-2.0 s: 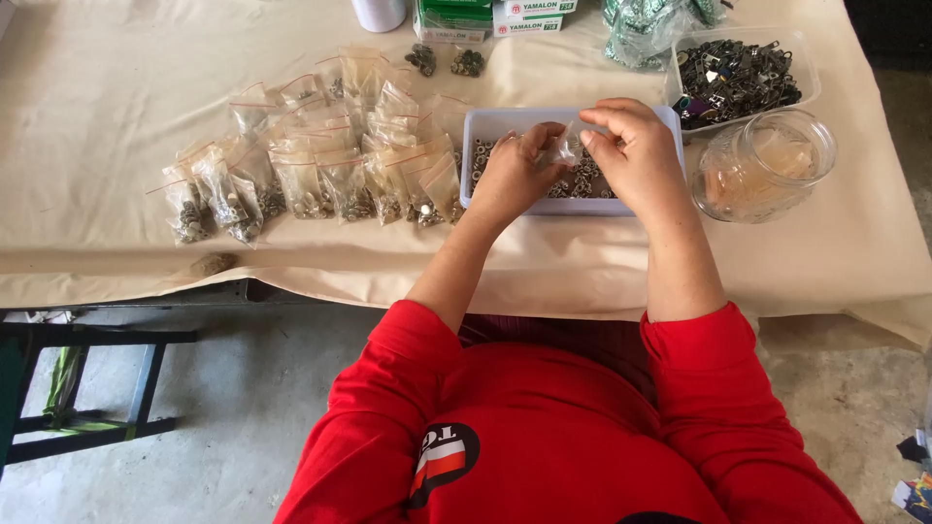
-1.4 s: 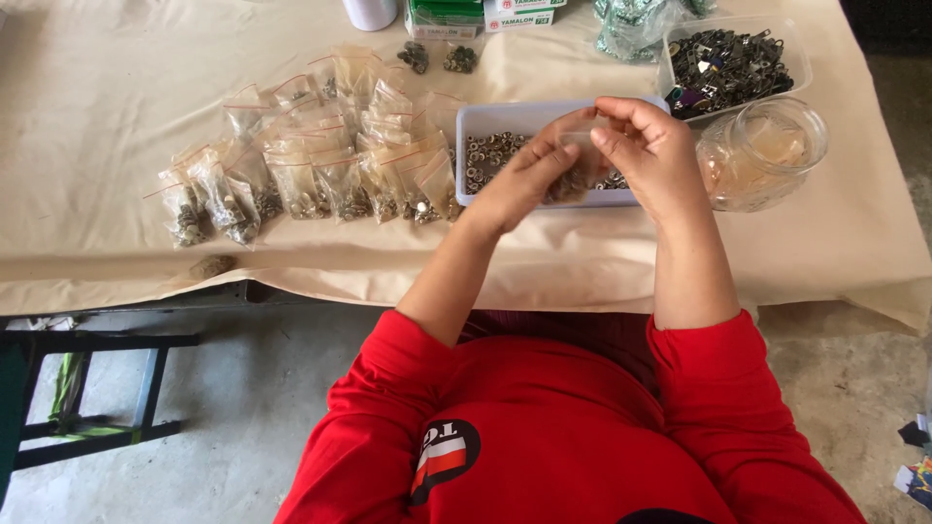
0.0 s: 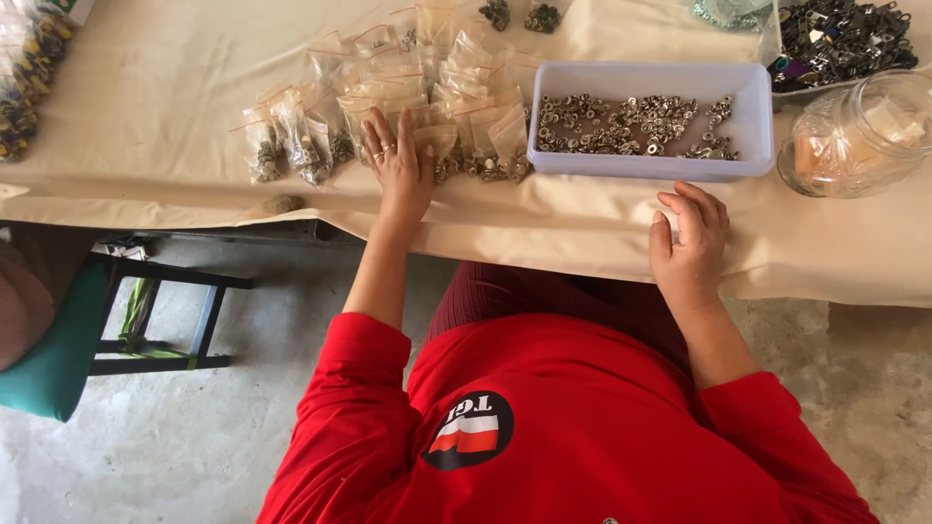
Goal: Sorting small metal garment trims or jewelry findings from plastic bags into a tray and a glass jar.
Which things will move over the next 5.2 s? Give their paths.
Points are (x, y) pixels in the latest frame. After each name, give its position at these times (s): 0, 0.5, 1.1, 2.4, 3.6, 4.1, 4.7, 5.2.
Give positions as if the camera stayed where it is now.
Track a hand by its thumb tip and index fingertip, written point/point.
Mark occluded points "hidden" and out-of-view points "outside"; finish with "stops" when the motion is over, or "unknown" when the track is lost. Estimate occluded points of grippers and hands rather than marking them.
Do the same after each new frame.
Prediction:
small zip bag filled with metal pieces: (435, 150) hidden hidden (436, 129) stops
small clear zip bag with red strip: hidden hidden hidden (920, 137) (627, 200) (633, 215) (630, 209) (633, 217)
left hand: (429, 151)/(404, 110) (456, 175)/(414, 112) (454, 168)/(412, 103) (459, 170)/(409, 123) (616, 202)/(604, 209) (623, 221)/(630, 215) (621, 212)/(622, 210) (612, 222)/(612, 218)
right hand: (663, 212)/(663, 199) (652, 214)/(653, 199) (648, 220)/(649, 205) outside (680, 202)/(689, 188) (642, 220)/(640, 203) (642, 212)/(640, 185) (641, 221)/(647, 188)

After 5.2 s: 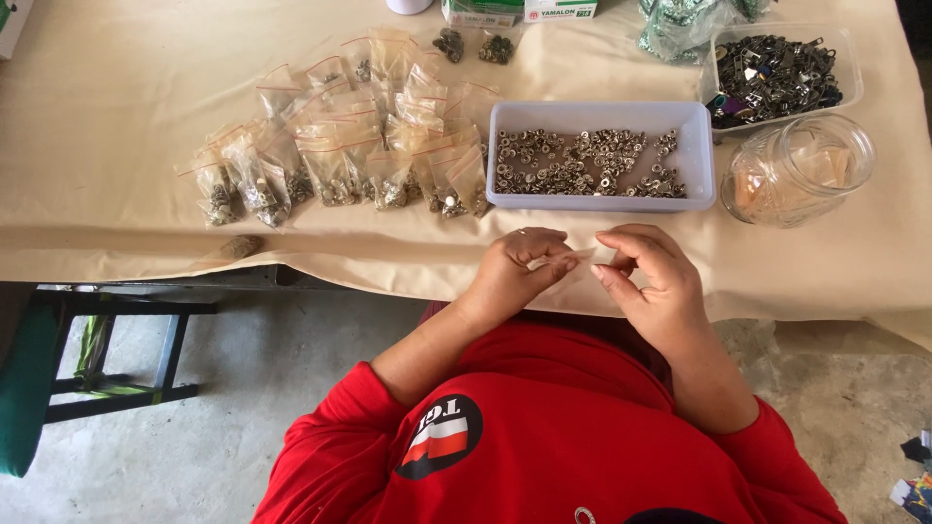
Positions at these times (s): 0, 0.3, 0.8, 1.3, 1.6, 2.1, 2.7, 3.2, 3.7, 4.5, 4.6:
small clear zip bag with red strip: (590, 259) (583, 256) (600, 212) (577, 242) (579, 243) (569, 250) (565, 256) (575, 266) (558, 286) (541, 263) (535, 234)
left hand: (570, 262)/(571, 258) (576, 258)/(567, 261) (577, 255)/(562, 249) (578, 262)/(572, 260) (562, 259)/(556, 260) (557, 257)/(556, 260) (559, 267)/(556, 263) (577, 312)/(578, 228) (567, 320)/(577, 272) (548, 291)/(553, 247) (543, 261)/(548, 216)
right hand: (597, 264)/(601, 234) (588, 261)/(586, 236) (602, 248)/(612, 251) (581, 261)/(588, 269) (604, 243)/(610, 251) (570, 277)/(592, 255) (589, 275)/(574, 269) (579, 293)/(577, 285) (565, 309)/(569, 298) (502, 173)/(528, 185) (528, 163)/(546, 177)

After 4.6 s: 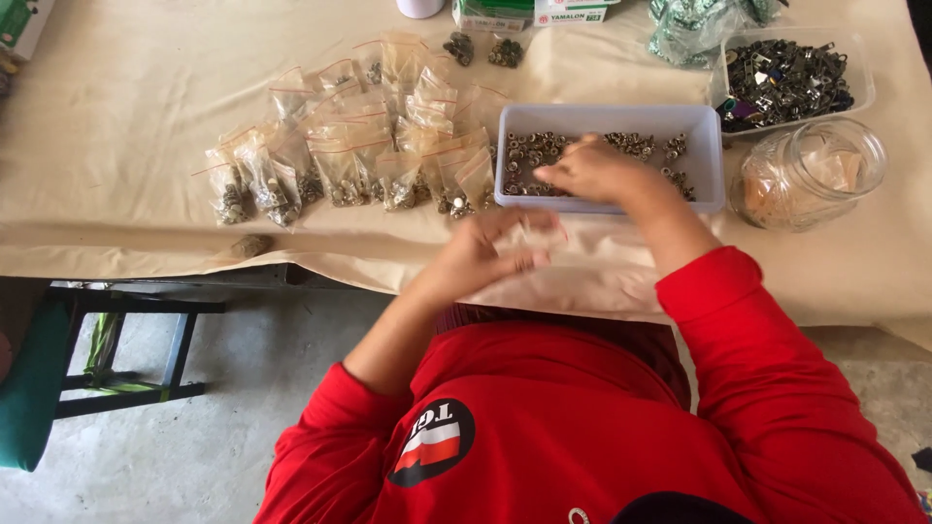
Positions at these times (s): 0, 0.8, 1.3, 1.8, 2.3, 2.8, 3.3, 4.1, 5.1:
small clear zip bag with red strip: (542, 237) (582, 135) (579, 142) stops
handful of small metal pieces: hidden hidden (627, 147) (616, 129) (608, 133) (610, 117) (628, 107) (593, 127) hidden
left hand: (550, 264)/(555, 219) (592, 155)/(581, 112) (587, 163)/(576, 123) (592, 162)/(581, 124) stops
right hand: (535, 167)/(553, 181) (598, 165)/(602, 157) (613, 129)/(614, 128) (601, 116)/(599, 112) (595, 118)/(591, 113) (598, 129)/(590, 115) (635, 93)/(626, 79) (601, 130)/(584, 121) (599, 130)/(586, 120)

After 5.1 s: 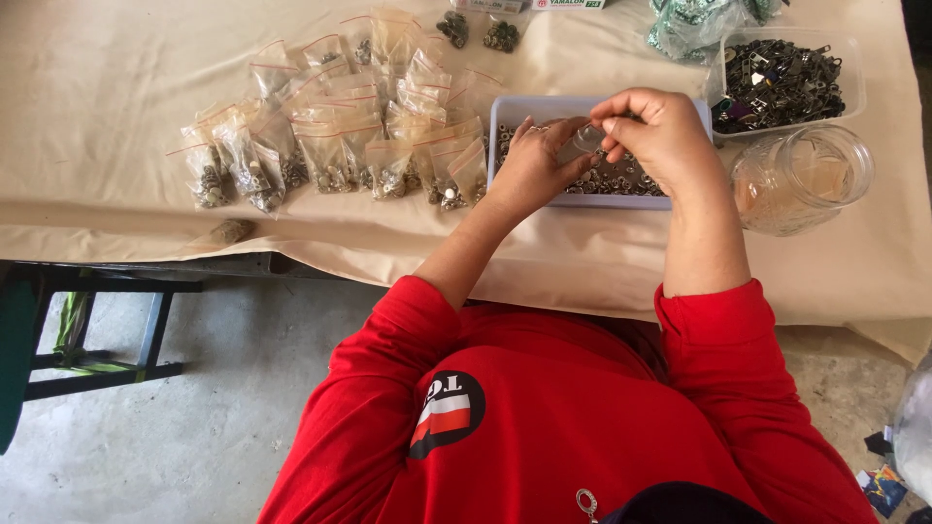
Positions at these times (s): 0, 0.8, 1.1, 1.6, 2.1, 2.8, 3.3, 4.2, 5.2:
small clear zip bag with red strip: (584, 140) (587, 139) (587, 138) (580, 134) (569, 118) (576, 128) (585, 137) stops
left hand: (590, 159)/(590, 122) (594, 159)/(587, 122) (594, 159)/(588, 123) (590, 148)/(582, 117) (577, 131)/(566, 115) (589, 145)/(577, 109) (593, 156)/(585, 122) stops
right hand: (605, 127)/(593, 117) (620, 119)/(602, 110) (616, 122)/(598, 115) (628, 111)/(607, 105) (572, 182)/(577, 179) (607, 155)/(597, 151) (620, 105)/(619, 96) (599, 122)/(597, 115) (608, 115)/(602, 111)

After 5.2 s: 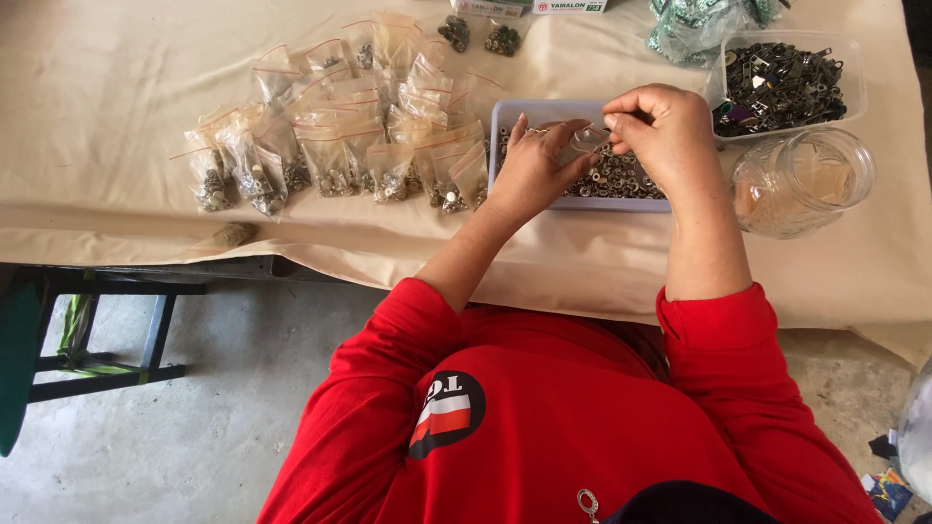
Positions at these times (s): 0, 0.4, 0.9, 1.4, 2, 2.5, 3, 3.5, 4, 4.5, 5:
right hand: (609, 118)/(603, 114) (599, 130)/(593, 120) (585, 192)/(584, 161) (636, 139)/(627, 131) (611, 124)/(612, 119) (606, 126)/(603, 119) (605, 129)/(600, 121) (604, 135)/(602, 114) (616, 193)/(626, 184) (629, 143)/(621, 134) (612, 125)/(608, 123)

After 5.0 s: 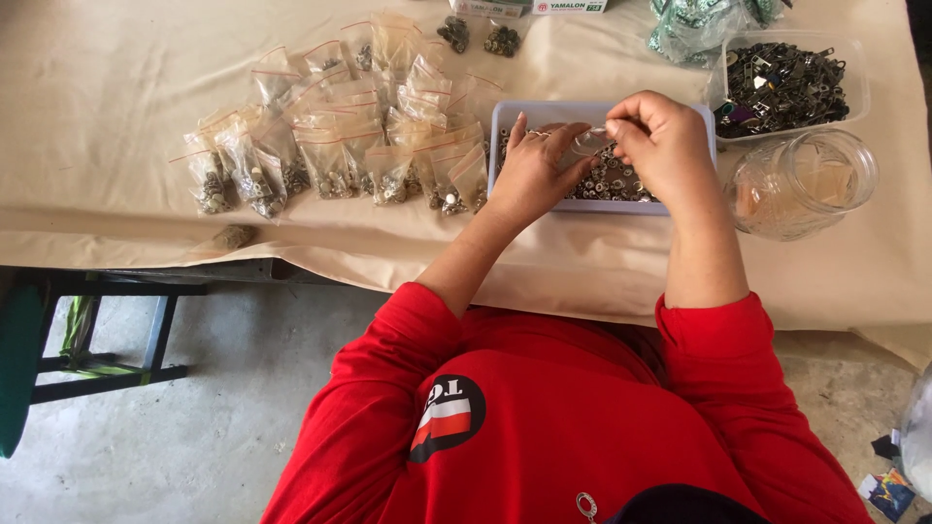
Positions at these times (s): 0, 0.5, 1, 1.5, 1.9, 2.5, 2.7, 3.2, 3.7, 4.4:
right hand: (612, 125)/(608, 123) (604, 132)/(601, 123) (611, 136)/(599, 129) (630, 116)/(620, 106) (602, 170)/(601, 151) (627, 156)/(617, 147) (635, 141)/(631, 132) (622, 136)/(603, 128) (613, 134)/(599, 126) (605, 168)/(598, 153)

